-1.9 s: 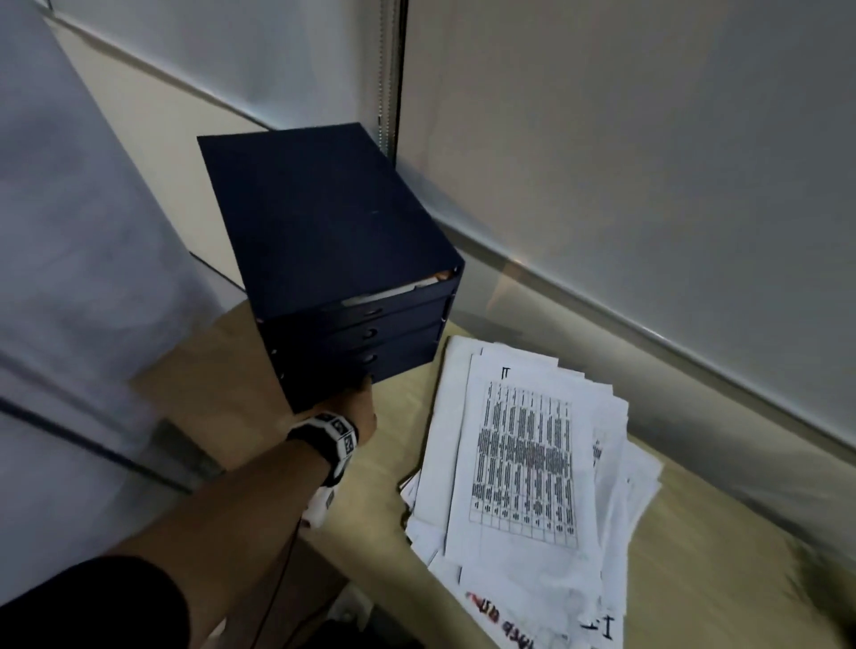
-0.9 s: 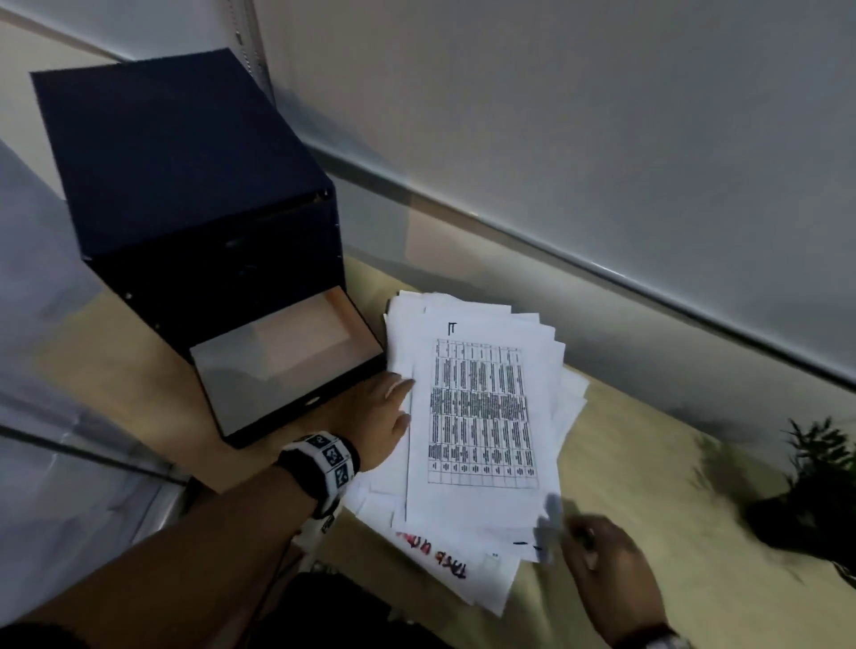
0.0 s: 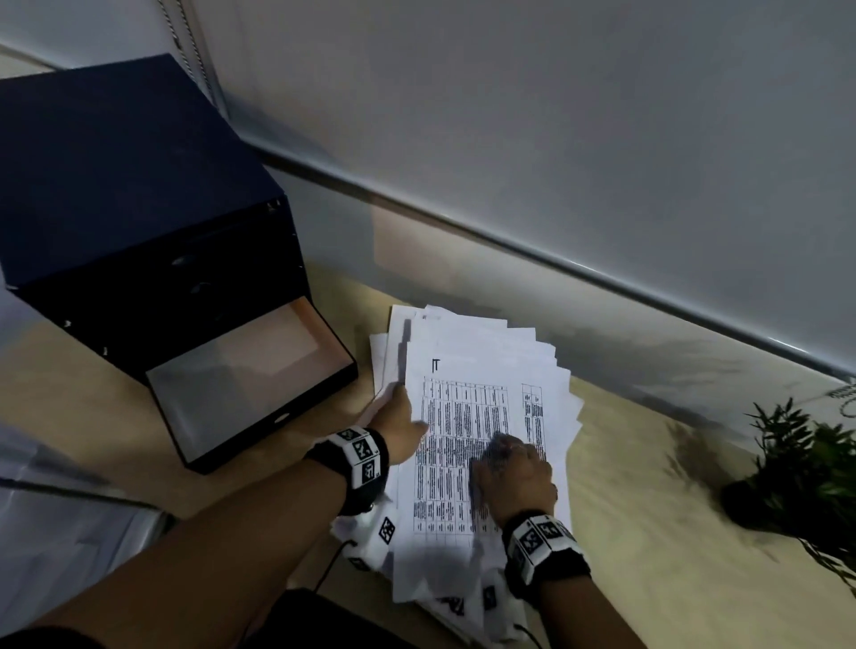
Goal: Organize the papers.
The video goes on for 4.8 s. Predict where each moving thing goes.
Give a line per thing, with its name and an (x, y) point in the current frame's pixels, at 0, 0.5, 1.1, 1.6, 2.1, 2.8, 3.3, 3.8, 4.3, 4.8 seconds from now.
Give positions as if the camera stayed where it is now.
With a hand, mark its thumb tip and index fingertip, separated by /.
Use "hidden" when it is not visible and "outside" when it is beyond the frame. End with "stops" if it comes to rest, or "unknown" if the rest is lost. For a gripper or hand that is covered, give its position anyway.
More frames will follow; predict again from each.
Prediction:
stack of printed white papers: (465, 452) (456, 443) (444, 454) (369, 361) (378, 349) (405, 423) (454, 439) (396, 397) (379, 352) (368, 353)
left hand: (426, 413)/(398, 388) (416, 419)/(393, 388) (400, 415)/(384, 384) (311, 334)/(307, 310) (318, 325)/(309, 304) (366, 388)/(349, 361) (362, 391)/(363, 373) (349, 361)/(336, 336) (317, 326)/(306, 306) (308, 328)/(296, 307)
right hand: (480, 462)/(506, 444) (512, 459)/(515, 459) (503, 440)/(512, 425) (436, 441)/(507, 418) (463, 457)/(526, 440) (648, 366)/(664, 366) (530, 426)/(539, 411) (486, 452)/(535, 456) (441, 451)/(522, 438) (473, 450)/(498, 464)

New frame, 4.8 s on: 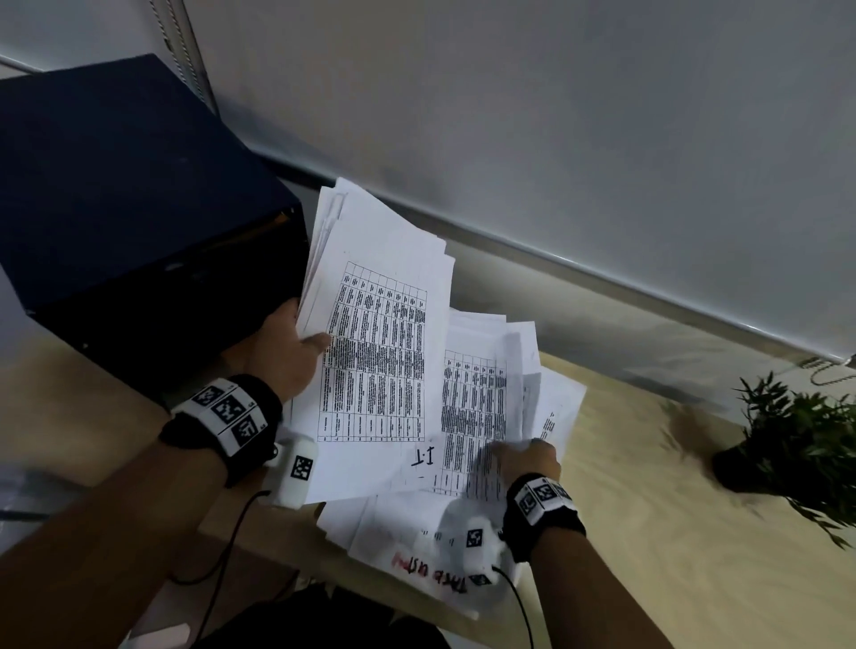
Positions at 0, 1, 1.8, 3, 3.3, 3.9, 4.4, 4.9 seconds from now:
stack of printed white papers: (374, 353) (415, 423) (452, 437) (470, 350) (476, 337) (404, 284) (386, 277) (388, 315)
left hand: (330, 334)/(314, 313) (384, 391)/(377, 370) (400, 374)/(373, 382) (426, 357)/(414, 330) (428, 342)/(414, 323) (359, 292)/(334, 305) (335, 294)/(321, 285) (356, 319)/(338, 322)
right hand: (490, 441)/(513, 452) (714, 363)/(727, 382) (507, 444)/(516, 428) (505, 361)/(523, 354) (519, 356)/(544, 341) (457, 440)/(539, 439) (473, 430)/(539, 441) (539, 457)/(556, 443)

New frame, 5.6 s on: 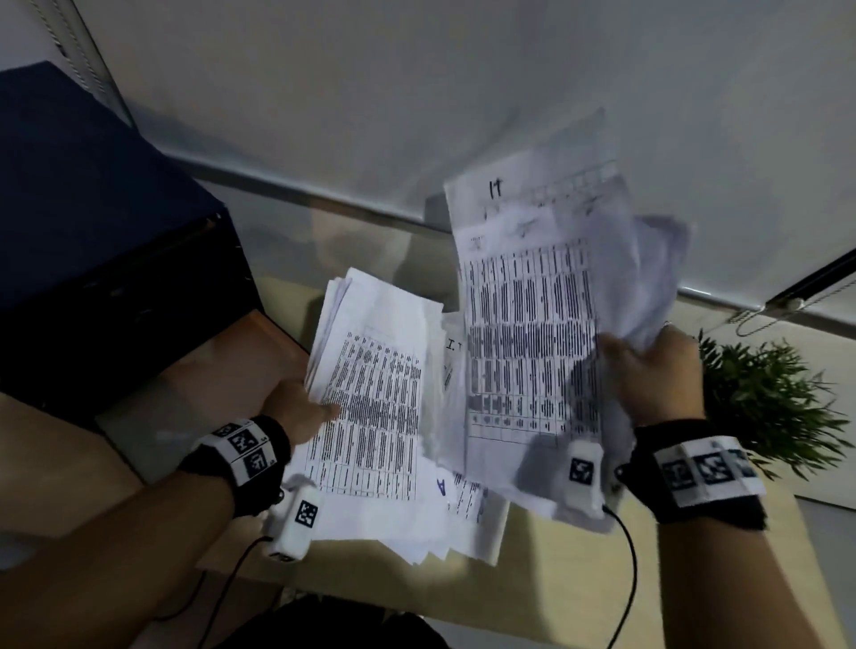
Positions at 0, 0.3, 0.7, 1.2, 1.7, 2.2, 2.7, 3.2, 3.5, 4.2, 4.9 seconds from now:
stack of printed white papers: (374, 415) (427, 408) (386, 417) (404, 288) (398, 338) (307, 303) (310, 303) (360, 396) (369, 432) (343, 388) (295, 348)
left hand: (343, 405)/(310, 404) (353, 402)/(328, 389) (352, 403)/(329, 386) (332, 303)/(339, 270) (357, 344)/(346, 335) (270, 300)/(253, 291) (279, 304)/(255, 275) (335, 378)/(306, 364) (353, 410)/(320, 393) (311, 372)/(289, 340) (246, 346)/(237, 303)
right hand: (602, 334)/(620, 352) (503, 404)/(508, 405) (452, 419)/(466, 402) (478, 309)/(483, 303) (432, 345)/(455, 331) (477, 433)/(510, 431) (443, 434)/(488, 425) (557, 379)/(572, 382) (536, 362)/(568, 364) (457, 400)/(517, 391) (447, 399)/(463, 401)

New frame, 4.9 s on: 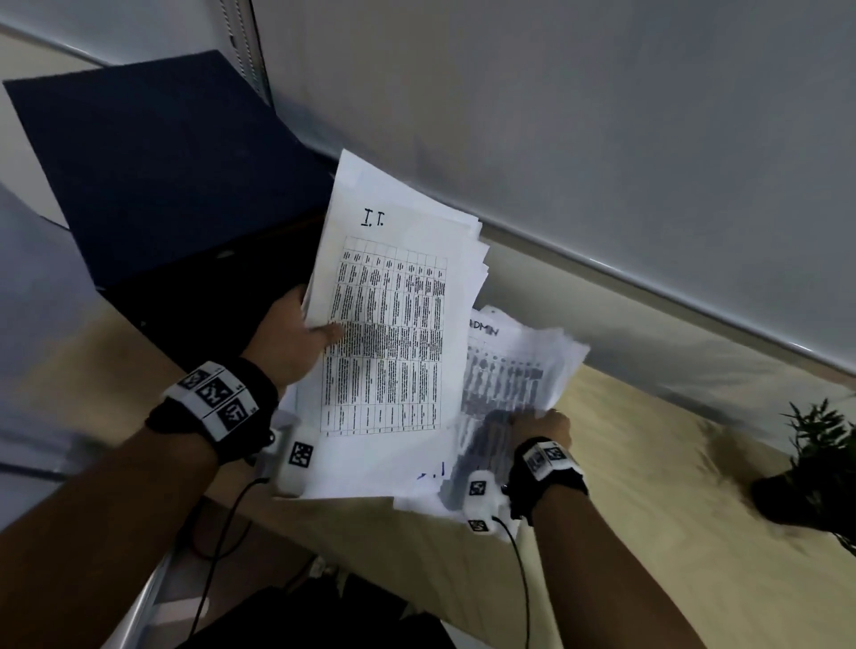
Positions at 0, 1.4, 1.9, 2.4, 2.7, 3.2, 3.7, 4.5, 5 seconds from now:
stack of printed white papers: (388, 340) (470, 430) (548, 312) (529, 376) (524, 367) (532, 373) (529, 371) (533, 364) (543, 364)
left hand: (345, 330)/(343, 289) (438, 403)/(404, 381) (460, 313)/(453, 318) (473, 345)/(439, 296) (477, 335)/(449, 281) (482, 280)/(458, 254) (474, 245)/(477, 239) (483, 236)/(492, 235) (512, 324)/(491, 275)
right hand: (518, 417)/(533, 423) (509, 450)/(538, 420) (616, 354)/(619, 355) (598, 367)/(649, 335) (665, 321)/(670, 317) (638, 333)/(685, 320) (667, 339)/(665, 327) (590, 352)/(673, 322) (624, 364)/(648, 355)

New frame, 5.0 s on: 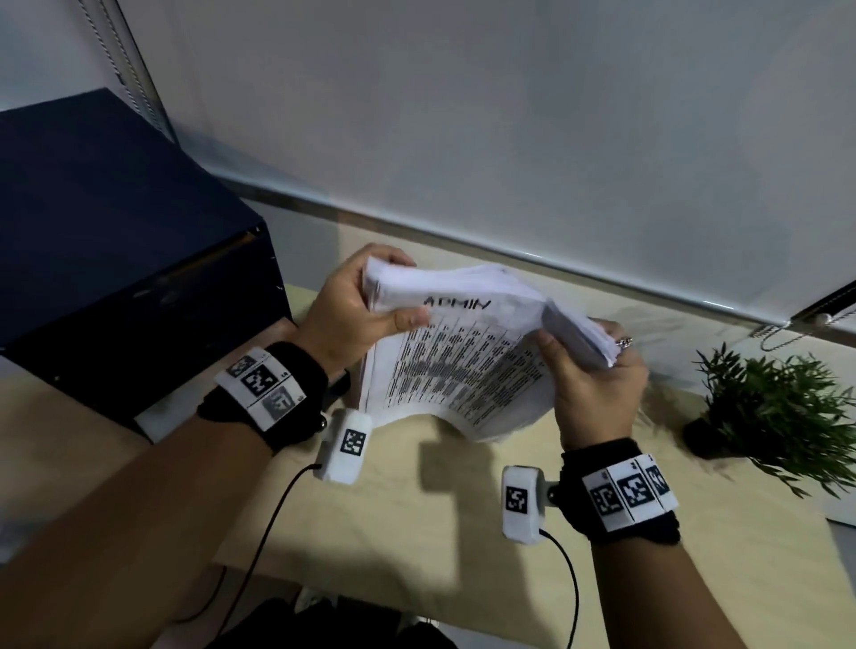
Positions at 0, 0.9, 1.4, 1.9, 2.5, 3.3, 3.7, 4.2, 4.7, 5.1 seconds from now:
stack of printed white papers: (468, 351) (466, 351) (461, 372) (445, 323) (484, 325) (468, 364) stops
left hand: (431, 318)/(408, 276) (427, 320)/(403, 285) (423, 360)/(416, 326) (422, 282)/(416, 275) (362, 343)/(363, 321) (421, 323)/(400, 297) (430, 299)/(403, 273) (430, 311)/(415, 276) (432, 312)/(402, 288) (434, 306)/(416, 279)
right hand: (539, 339)/(560, 328) (532, 344)/(555, 332) (512, 368)/(526, 352) (514, 306)/(569, 269) (560, 349)/(559, 333) (540, 345)/(577, 316) (562, 321)/(564, 313) (578, 325)/(607, 315) (547, 339)/(574, 326) (595, 330)/(600, 315)

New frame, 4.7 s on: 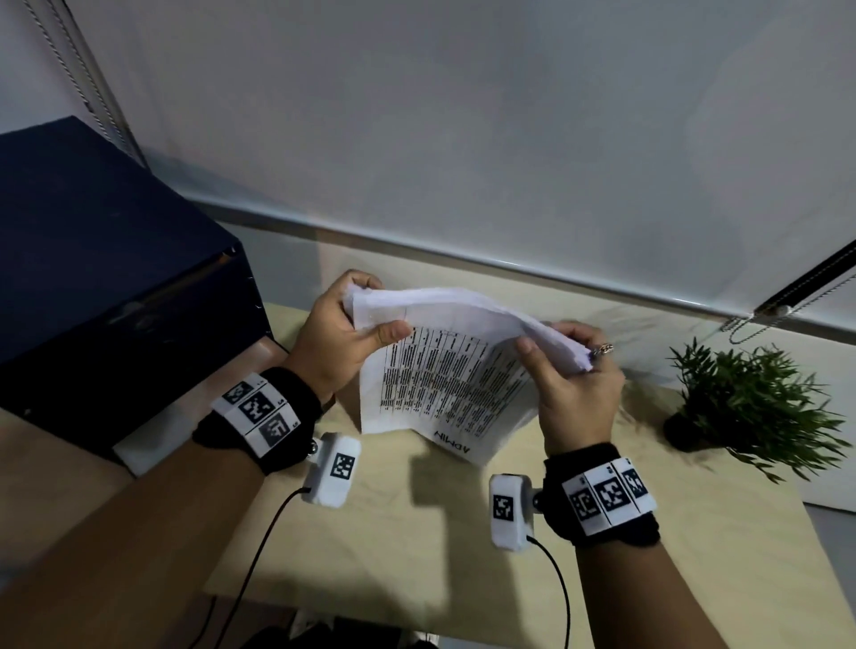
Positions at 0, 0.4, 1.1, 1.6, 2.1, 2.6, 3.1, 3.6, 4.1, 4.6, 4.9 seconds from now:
stack of printed white papers: (452, 371) (453, 371) (450, 387) (442, 380) (436, 398) (421, 369) (460, 378) (452, 416) (450, 441) (482, 337) (450, 397)
left hand: (409, 324)/(379, 301) (411, 317)/(392, 292) (409, 370)/(400, 322) (402, 321)/(394, 300) (407, 344)/(400, 317) (386, 348)/(374, 321) (336, 343)/(347, 322) (367, 398)/(366, 385) (377, 407)/(363, 422) (373, 354)/(364, 344) (383, 399)/(358, 368)
right hand: (521, 344)/(547, 330) (566, 333)/(570, 318) (504, 380)/(551, 334) (503, 364)/(532, 329) (511, 337)/(562, 292) (485, 325)/(510, 313) (559, 361)/(568, 354) (540, 423)/(545, 419) (525, 446)/(531, 448) (566, 389)/(578, 379) (528, 433)/(553, 416)

